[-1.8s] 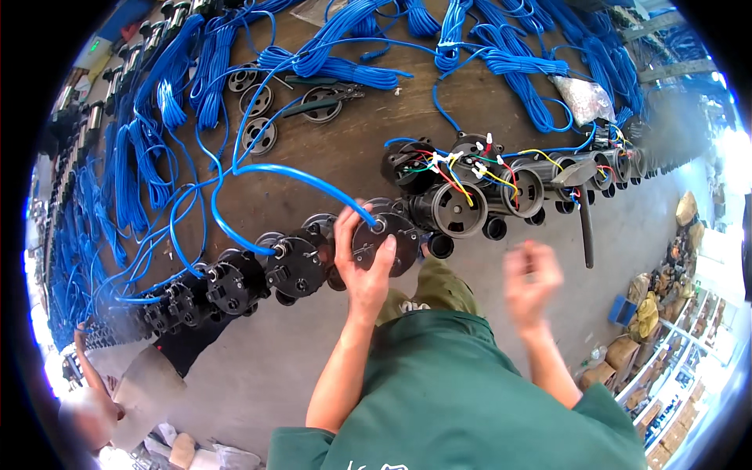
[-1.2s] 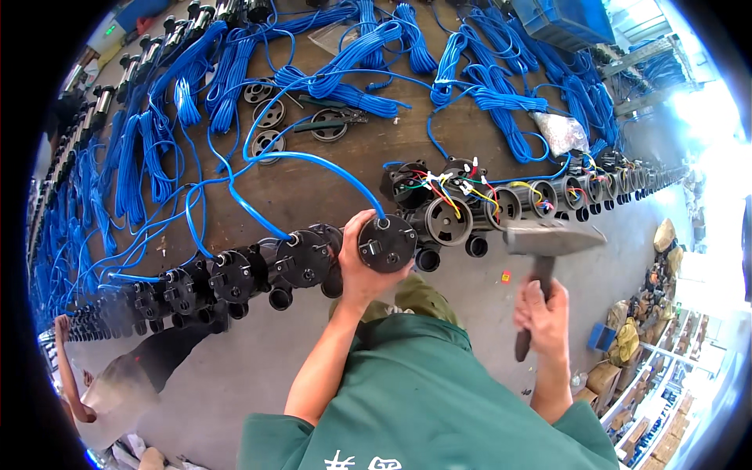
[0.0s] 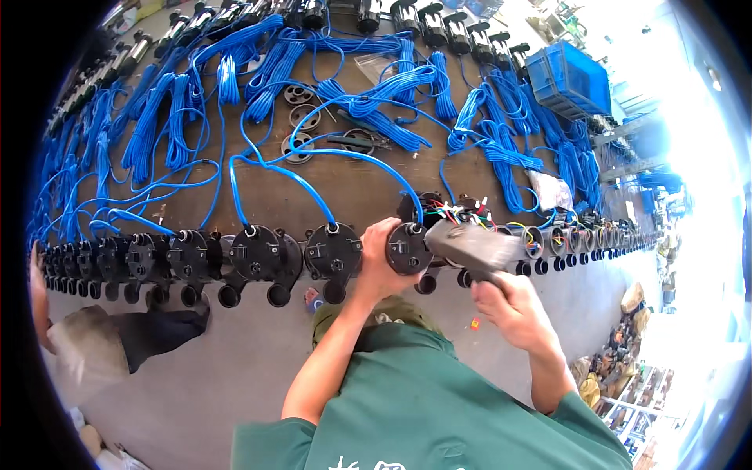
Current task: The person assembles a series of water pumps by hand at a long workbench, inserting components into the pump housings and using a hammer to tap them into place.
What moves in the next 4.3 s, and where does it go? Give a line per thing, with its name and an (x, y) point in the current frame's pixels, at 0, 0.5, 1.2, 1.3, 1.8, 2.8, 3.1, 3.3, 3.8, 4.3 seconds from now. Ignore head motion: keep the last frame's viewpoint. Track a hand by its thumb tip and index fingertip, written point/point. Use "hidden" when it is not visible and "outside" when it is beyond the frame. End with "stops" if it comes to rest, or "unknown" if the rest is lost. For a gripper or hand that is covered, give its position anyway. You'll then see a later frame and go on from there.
steel hammer with dark handle: (477, 256) (477, 253) (473, 278) (474, 279) (463, 300) (466, 292) (473, 293) (467, 297) (476, 279) (483, 281)
black pump cap with blue cable: (409, 248) (421, 244) (383, 271) (382, 271) (390, 262) stops
left hand: (421, 268)/(401, 222) (417, 267)/(397, 220) (382, 297)/(376, 282) (382, 298)/(375, 284) (395, 297)/(386, 280) (390, 296)/(382, 272) (397, 298)/(386, 272) stops
right hand: (474, 288)/(471, 294) (463, 284)/(460, 289) (466, 301)/(464, 315) (462, 303)/(465, 313) (452, 316)/(454, 319) (458, 303)/(459, 320) (465, 307)/(466, 322) (457, 312)/(457, 326) (466, 295)/(467, 308) (475, 292)/(476, 312)

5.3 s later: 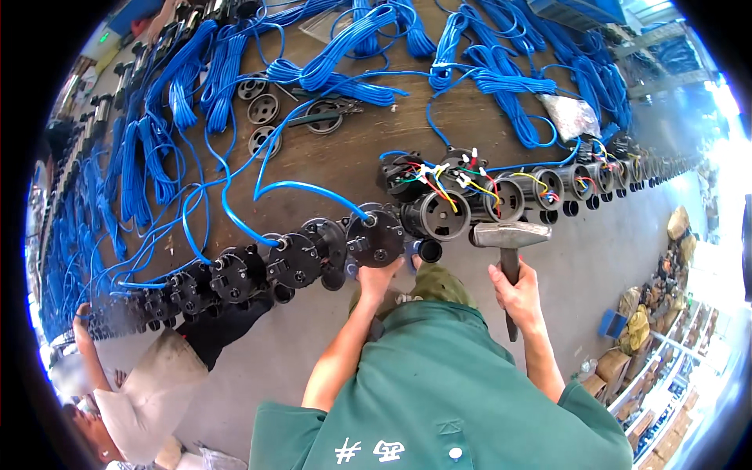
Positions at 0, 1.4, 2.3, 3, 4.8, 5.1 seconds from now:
steel hammer with dark handle: (510, 249) (597, 190) (597, 190) (597, 190) (597, 190) (587, 190)
black pump cap with blue cable: (402, 176) (414, 129) (466, 149) (449, 176) (437, 216) (442, 222)
black pump cap with blue cable: (463, 169) (472, 138) hidden hidden (458, 166) (458, 166)
left hand: (400, 258)/(388, 249) (382, 140)/(385, 117) (432, 156)/(454, 177) (443, 200)/(426, 182) (442, 220)/(425, 190) (450, 223)/(430, 189)
right hand: (488, 268)/(498, 279) (477, 138)/(475, 134) (448, 110)/(435, 132) (441, 140)/(453, 153) (540, 133)/(532, 127) (596, 212)/(603, 206)

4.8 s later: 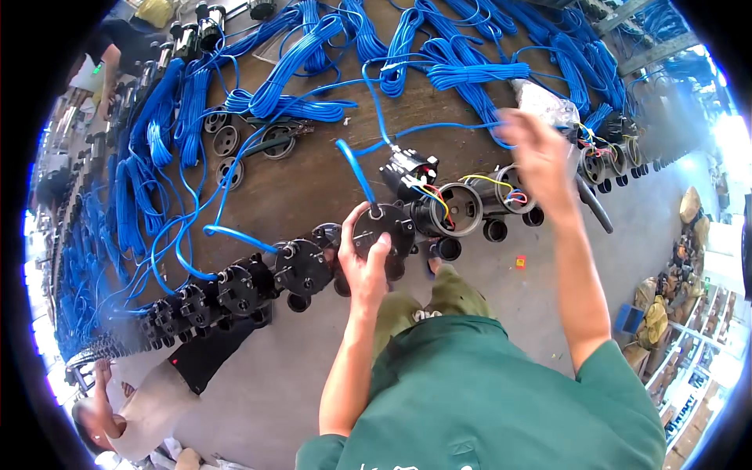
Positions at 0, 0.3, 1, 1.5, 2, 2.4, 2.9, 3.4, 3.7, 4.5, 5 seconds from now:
steel hammer with dark handle: (584, 192) (578, 185) (427, 264) (466, 265) (532, 286) (454, 231) (456, 261) (400, 247) (500, 239) (400, 234) (481, 223)
black pump cap with blue cable: (383, 233) (389, 237) (393, 229) (399, 232) (396, 231) (399, 232) (403, 229) (405, 225) (402, 228) stops
left hand: (384, 238)/(368, 207) (391, 241)/(373, 205) (418, 243)/(373, 200) (421, 248)/(378, 204) (419, 247)/(379, 203) (420, 240)/(380, 199) (423, 245)/(382, 200) (426, 245)/(381, 200) (423, 241)/(385, 202) stops
right hand: (492, 125)/(487, 120) (590, 211)/(598, 203) (439, 314)/(456, 313) (441, 317)/(453, 316) (477, 319)/(479, 329) (465, 271)/(479, 286) (432, 292)/(434, 297) (412, 265)/(426, 265) (459, 267)/(469, 278) (412, 268)/(426, 270) (471, 268)/(475, 288)

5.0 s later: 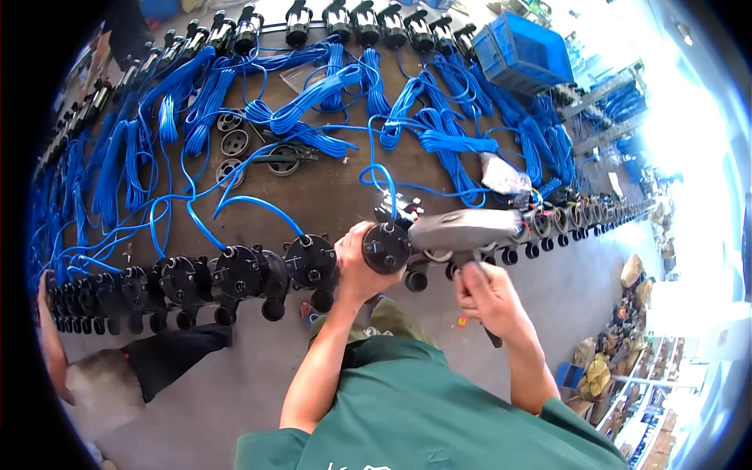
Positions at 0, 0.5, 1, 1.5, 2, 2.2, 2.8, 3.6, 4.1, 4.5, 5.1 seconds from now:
steel hammer with dark handle: (465, 240) (487, 287) (453, 298) (454, 284) (459, 281) (482, 272) (538, 235) (529, 225) stops
black pump cap with blue cable: (387, 248) (377, 258) (366, 280) (366, 275) (364, 280) (369, 271) (387, 248) stops
black pump cap with blue cable: (396, 211) (396, 211) (396, 211) (396, 211) (396, 211) (396, 211) (396, 211) (421, 189) (450, 198) (445, 206) (459, 204)
left hand: (400, 265)/(377, 226) (388, 296)/(356, 272) (377, 295)/(368, 281) (387, 298)/(376, 280) (380, 308)/(369, 295) (384, 304)/(357, 282) (399, 256)/(362, 231) (416, 191)/(415, 175) (445, 233)/(433, 219) (442, 248)/(427, 227) (443, 242)/(431, 230)
right hand: (456, 273)/(455, 293) (462, 302)/(464, 304) (446, 312)/(455, 322) (446, 304)/(452, 311) (452, 302)/(460, 311) (469, 295)/(467, 287) (538, 251)/(547, 250) (477, 165)/(455, 177) (451, 172)/(438, 184) (442, 180)/(442, 196) (459, 183)/(457, 197)

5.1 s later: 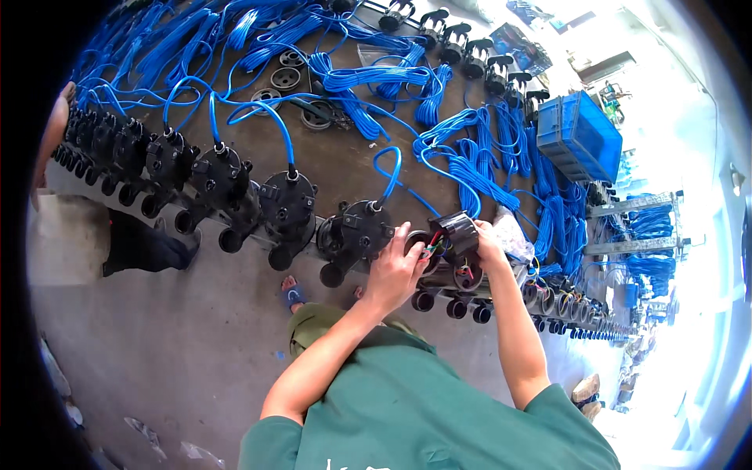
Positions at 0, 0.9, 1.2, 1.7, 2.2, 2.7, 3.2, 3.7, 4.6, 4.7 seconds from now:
steel hammer with dark handle: (515, 285) (515, 285) (515, 285) (504, 294) (508, 300) (478, 317) (487, 285) (438, 264) (442, 246) (495, 254)
black pump cap with blue cable: (456, 235) (430, 244) (419, 248) (414, 252) (411, 259) (414, 258) (423, 254) stops
left hand: (423, 260)/(418, 243) (414, 282)/(393, 229) (409, 271)/(393, 224) (418, 252)/(410, 229) (413, 254)/(408, 232) (414, 251)/(414, 230) (428, 253)/(419, 232) (435, 275)/(425, 225) (431, 272)/(420, 226) (428, 271)/(419, 225)
right hand: (465, 213)/(457, 227) (435, 259)/(433, 238) (432, 240)/(430, 228) (515, 315)/(526, 301) (513, 319)/(518, 315) (474, 324)/(482, 314) (472, 303)/(475, 302) (448, 287)/(453, 289) (454, 282)/(451, 287) (484, 287)/(476, 295)

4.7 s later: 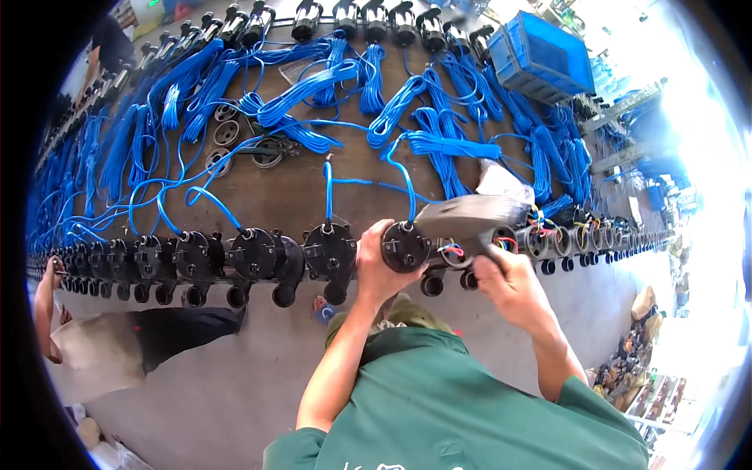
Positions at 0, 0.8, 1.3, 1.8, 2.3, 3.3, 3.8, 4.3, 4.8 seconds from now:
steel hammer with dark handle: (472, 226) (463, 328) (436, 353) (430, 335) (458, 296) (446, 262) (563, 272) (592, 244) hidden
black pump cap with blue cable: (405, 247) (374, 283) (381, 276) (382, 274) (386, 269) (398, 248) (444, 242) hidden hidden
left hand: (419, 261)/(391, 222) (389, 299)/(381, 296) (395, 290)/(392, 282) (399, 304)/(391, 288) (405, 297)/(391, 271) (420, 265)/(379, 228) (461, 268)/(448, 255) (505, 226)/(490, 222) (509, 194)/(502, 181)
right hand: (468, 267)/(467, 274) (455, 333)/(458, 321) (430, 330)/(436, 319) (439, 338)/(441, 330) (458, 307)/(459, 300) (453, 286)/(451, 280) (564, 278)/(572, 284) (593, 253)/(600, 251) (581, 210)/(584, 206)

